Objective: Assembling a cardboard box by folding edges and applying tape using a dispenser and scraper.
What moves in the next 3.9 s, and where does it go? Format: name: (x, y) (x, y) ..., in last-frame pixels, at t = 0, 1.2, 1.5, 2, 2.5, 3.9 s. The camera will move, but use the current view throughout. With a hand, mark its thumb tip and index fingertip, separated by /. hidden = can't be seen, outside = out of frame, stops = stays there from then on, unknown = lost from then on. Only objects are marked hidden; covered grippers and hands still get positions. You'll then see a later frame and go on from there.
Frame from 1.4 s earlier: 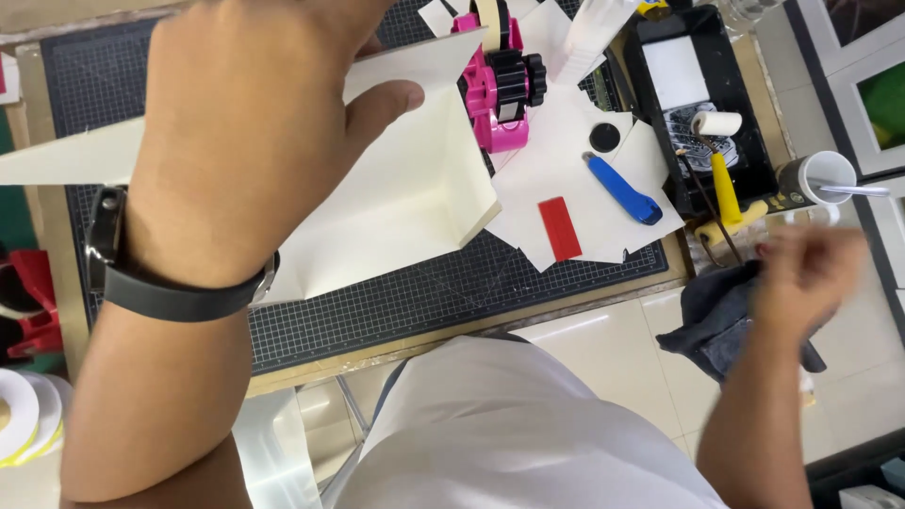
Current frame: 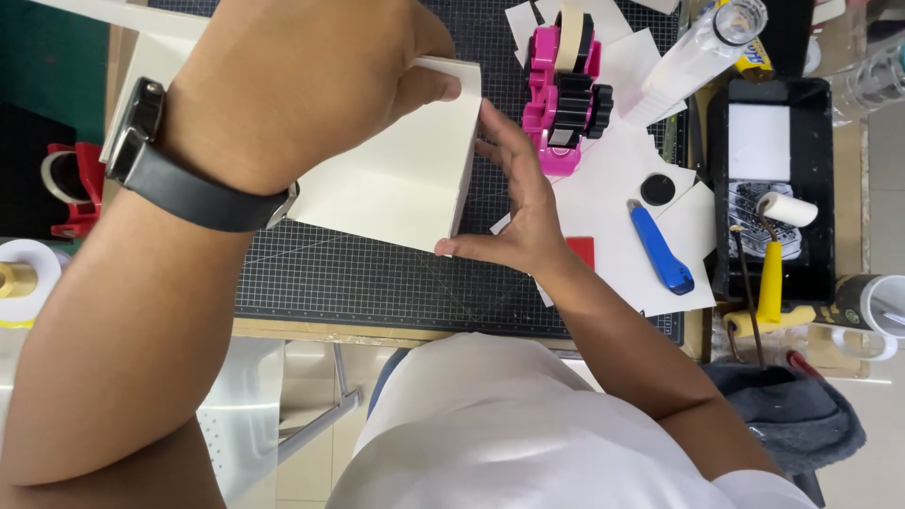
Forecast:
cream cardboard box: (361, 170) (279, 114) (280, 117) (281, 126) stops
left hand: (444, 77)/(419, 75) (407, 158)/(446, 113) (409, 163)/(445, 115) (404, 168)/(454, 132) (437, 220)/(457, 180) (427, 240)/(447, 183)

